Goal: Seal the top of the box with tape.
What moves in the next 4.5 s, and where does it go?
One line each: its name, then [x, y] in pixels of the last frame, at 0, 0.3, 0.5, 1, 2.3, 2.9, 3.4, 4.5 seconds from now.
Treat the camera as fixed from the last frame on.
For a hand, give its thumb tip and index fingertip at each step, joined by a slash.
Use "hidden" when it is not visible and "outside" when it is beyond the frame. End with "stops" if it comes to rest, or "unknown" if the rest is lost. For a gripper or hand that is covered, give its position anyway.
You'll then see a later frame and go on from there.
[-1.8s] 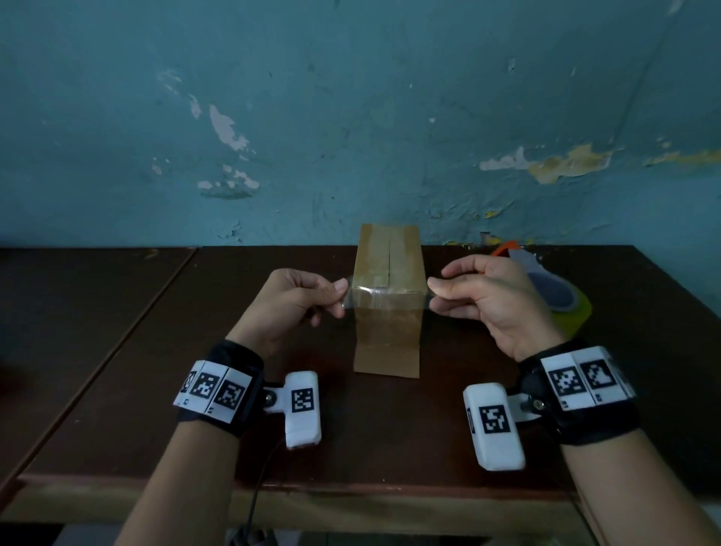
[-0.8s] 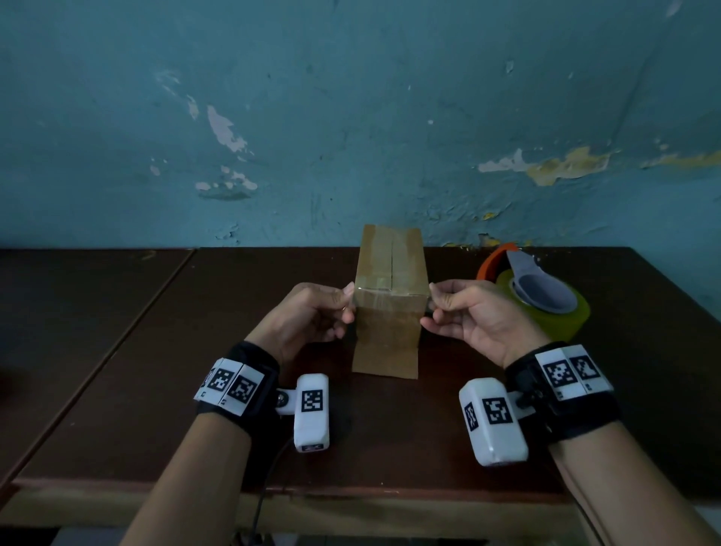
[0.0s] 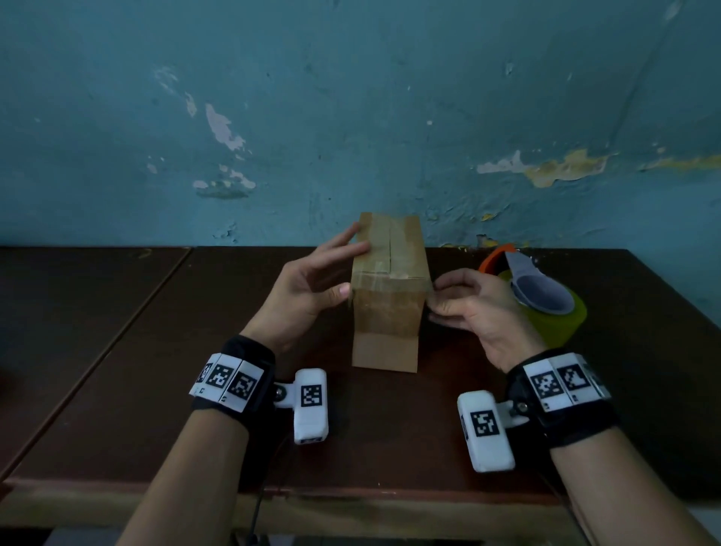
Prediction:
left hand: [351, 291]/[358, 243] [346, 259]/[363, 252] [366, 264]/[367, 253] [389, 282]/[372, 262] [338, 295]/[370, 264] [351, 300]/[368, 261] [367, 309]/[365, 267] [370, 303]/[367, 266]
right hand: [427, 303]/[434, 285] [449, 255]/[441, 242] [433, 265]/[425, 248] [415, 284]/[417, 267] [407, 300]/[413, 270] [407, 299]/[412, 269] [404, 299]/[410, 270] [422, 306]/[411, 270]

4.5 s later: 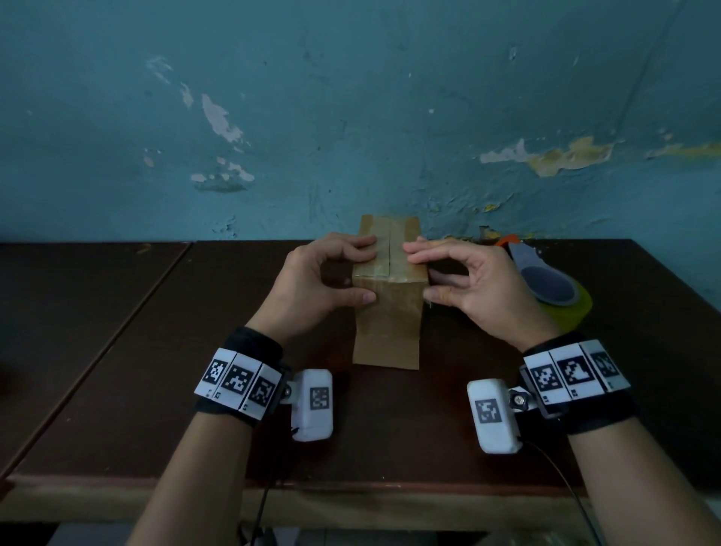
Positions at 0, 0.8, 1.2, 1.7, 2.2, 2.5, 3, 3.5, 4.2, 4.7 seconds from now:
brown cardboard box: [390, 290] [388, 291] [387, 290] [388, 290] [380, 288] [377, 285] [378, 281] [377, 284] [381, 290] [386, 292]
orange tape dispenser with yellowish roll: [546, 288] [546, 288] [546, 288] [546, 288] [546, 288] [546, 288] [546, 288] [546, 288] [546, 288] [527, 287]
left hand: [372, 296]/[369, 258] [374, 296]/[372, 260] [372, 296]/[370, 259] [374, 296]/[372, 259] [397, 297]/[377, 248] [408, 294]/[370, 238] [394, 287]/[371, 239] [325, 297]/[368, 252] [366, 235]/[339, 216] [378, 254]/[367, 225]
right hand: [425, 298]/[414, 262] [403, 293]/[413, 260] [403, 308]/[407, 260] [414, 296]/[411, 261] [407, 293]/[404, 261] [422, 274]/[408, 259] [455, 245]/[465, 209] [448, 249]/[460, 219] [455, 254]/[448, 252] [495, 322]/[532, 296]

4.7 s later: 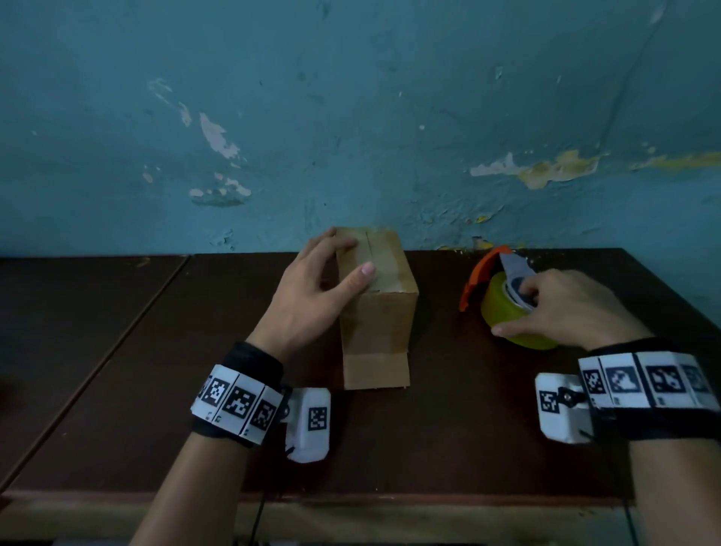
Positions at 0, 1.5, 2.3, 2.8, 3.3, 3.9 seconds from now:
orange tape dispenser with yellowish roll: [513, 298] [474, 267] [471, 290] [480, 284] [505, 269] [537, 260]
strip of clear tape: hidden hidden hidden [361, 279] [366, 271] [387, 273]
left hand: [369, 267]/[359, 239] [383, 248]/[401, 268] [384, 274]/[377, 282] [326, 273]/[320, 277] [310, 268]/[303, 270] [316, 266]/[305, 270]
right hand: [486, 332]/[522, 306] [541, 235]/[531, 252] [564, 276]/[484, 252] [530, 268]/[478, 247] [556, 250]/[511, 235] [580, 236]/[548, 236]

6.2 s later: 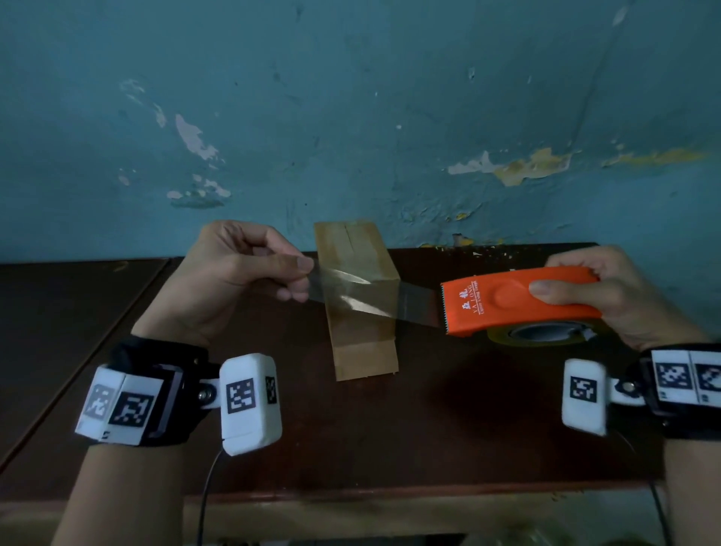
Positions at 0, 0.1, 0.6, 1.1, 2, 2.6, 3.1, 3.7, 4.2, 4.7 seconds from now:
orange tape dispenser with yellowish roll: [527, 305] [523, 304] [520, 300] [517, 293] [505, 288] [481, 306] stops
strip of clear tape: [375, 295] [379, 296] [397, 296] [409, 292] [339, 274] [346, 272] [350, 269] [354, 287] [369, 276] [366, 269]
left hand: [314, 268]/[304, 271] [318, 262]/[309, 270] [365, 280]/[350, 285] [387, 290]/[373, 297] [322, 258]/[313, 263] [332, 254]/[326, 256] [327, 246]/[320, 252] [290, 246]/[284, 255] [311, 251]/[294, 255] [302, 263]/[292, 272]
right hand: [526, 296]/[545, 299] [522, 296]/[545, 306] [511, 279]/[533, 296] [507, 263]/[533, 288] [493, 280]/[526, 290] [477, 225]/[475, 248] [388, 259]/[365, 276] [396, 291]/[385, 274] [427, 267]/[426, 264] [425, 250]/[424, 244]

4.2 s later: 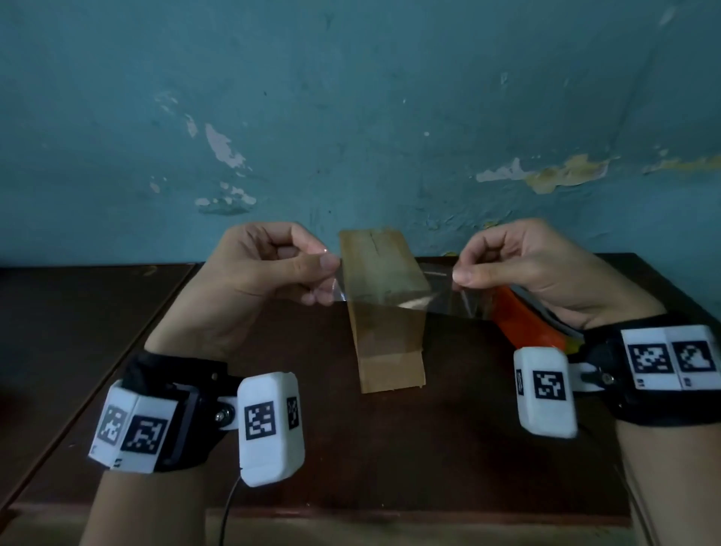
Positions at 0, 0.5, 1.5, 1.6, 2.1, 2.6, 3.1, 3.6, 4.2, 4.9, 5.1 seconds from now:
strip of clear tape: [400, 289] [396, 282] [394, 287] [392, 287] [395, 286] [394, 286] [396, 284] [395, 287] [390, 297] [384, 310] [384, 311]
left hand: [342, 264]/[323, 267] [332, 275]/[321, 284] [333, 273]/[322, 291] [330, 273]/[321, 291] [335, 276]/[325, 292] [335, 276]/[325, 292] [334, 274]/[324, 290] [334, 278]/[325, 293] [332, 287]/[325, 300] [344, 307]/[342, 322] [347, 311]/[348, 325]
right hand: [460, 281]/[459, 277] [458, 263]/[456, 256] [451, 266]/[456, 255] [449, 266]/[455, 256] [450, 263]/[462, 253] [448, 263]/[460, 252] [453, 258]/[461, 248] [450, 264]/[461, 256] [441, 275]/[451, 266] [420, 302]/[425, 300] [417, 302]/[421, 304]

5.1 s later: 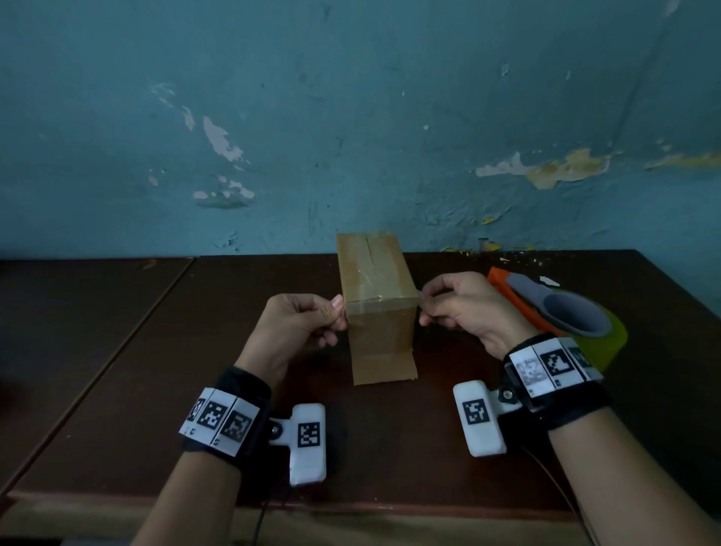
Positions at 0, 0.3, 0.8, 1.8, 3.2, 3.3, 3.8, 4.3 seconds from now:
brown cardboard box: [379, 308] [379, 308] [379, 308] [379, 308] [365, 306] stops
strip of clear tape: [381, 305] [381, 304] [381, 302] [380, 285] [374, 295] stops
left hand: [343, 305]/[343, 319] [336, 310]/[341, 321] [344, 300]/[343, 317] [311, 265]/[307, 254] [367, 308]/[365, 271] [367, 307]/[364, 271] [370, 305]/[366, 273] [364, 310]/[367, 275]
right hand: [413, 297]/[418, 299] [412, 303]/[415, 303] [410, 301]/[409, 311] [432, 264]/[430, 263] [389, 307]/[380, 267] [387, 307]/[379, 267] [384, 301]/[377, 269] [392, 304]/[378, 269]

